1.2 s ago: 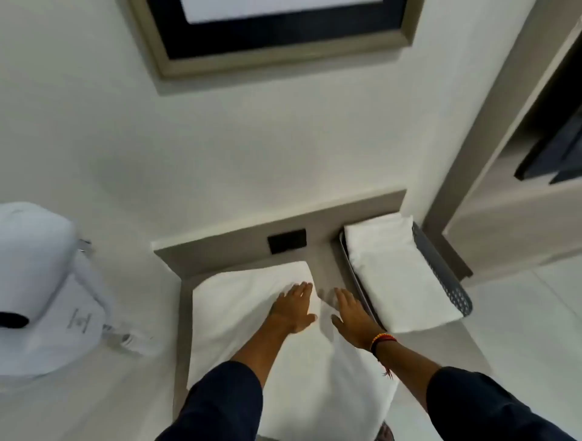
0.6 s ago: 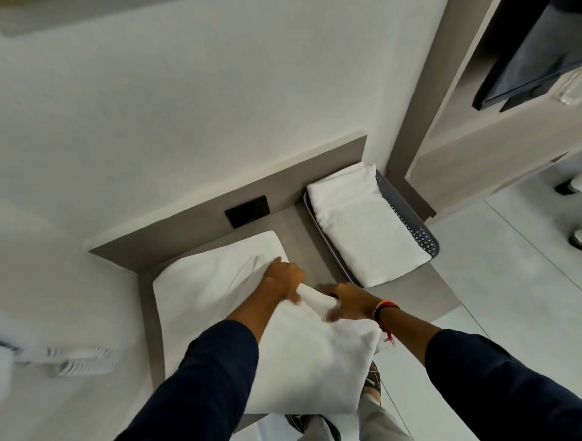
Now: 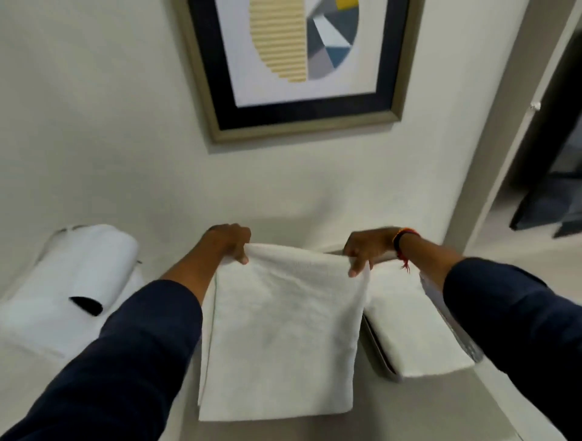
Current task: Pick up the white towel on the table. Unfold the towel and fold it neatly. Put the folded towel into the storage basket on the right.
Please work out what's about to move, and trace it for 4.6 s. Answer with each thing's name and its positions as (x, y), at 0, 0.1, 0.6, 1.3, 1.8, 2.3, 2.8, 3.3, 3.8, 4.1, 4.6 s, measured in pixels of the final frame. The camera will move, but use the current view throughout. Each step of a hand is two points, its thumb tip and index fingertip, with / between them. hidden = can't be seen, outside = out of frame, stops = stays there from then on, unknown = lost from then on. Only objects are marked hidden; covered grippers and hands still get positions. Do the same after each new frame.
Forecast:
white towel: (282, 329) (274, 304) (242, 186) (256, 198) (262, 257) (299, 398) (290, 368) (290, 370) (287, 356) (288, 360) (290, 364)
left hand: (245, 265)/(243, 246) (226, 234)/(222, 214) (122, 28)/(107, 18) (154, 71)/(144, 58) (173, 197)/(172, 200) unknown
right hand: (357, 279)/(362, 271) (348, 233)/(356, 220) (314, 2)/outside (313, 30)/(310, 31) (345, 168)/(335, 165) (374, 366)/(362, 378) (322, 289)/(321, 290) (302, 361)/(300, 337) (299, 355)/(301, 328) (329, 422)/(315, 374) (344, 384)/(340, 382)

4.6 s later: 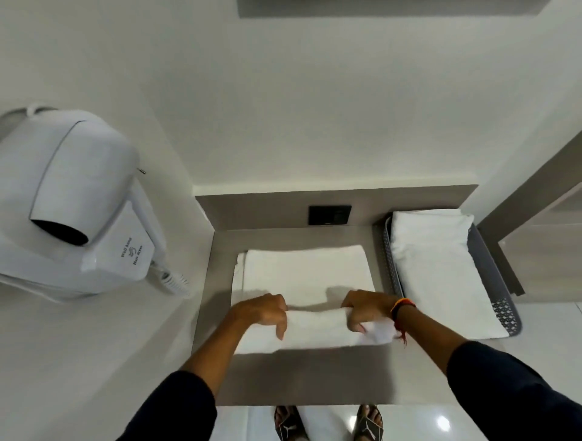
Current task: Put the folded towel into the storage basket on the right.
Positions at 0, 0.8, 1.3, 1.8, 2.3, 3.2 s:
white towel: (307, 300) (310, 315) (310, 315) (319, 321) (389, 294) (462, 283)
left hand: (281, 339)/(281, 327) (286, 293)/(285, 278) (311, 306)/(299, 280) (318, 309)/(293, 279) (381, 285)/(357, 246) (457, 261)/(436, 236)
right hand: (363, 332)/(358, 327) (347, 289)/(346, 270) (318, 308)/(315, 283) (330, 311)/(356, 279) (392, 279)/(405, 244) (465, 259)/(469, 235)

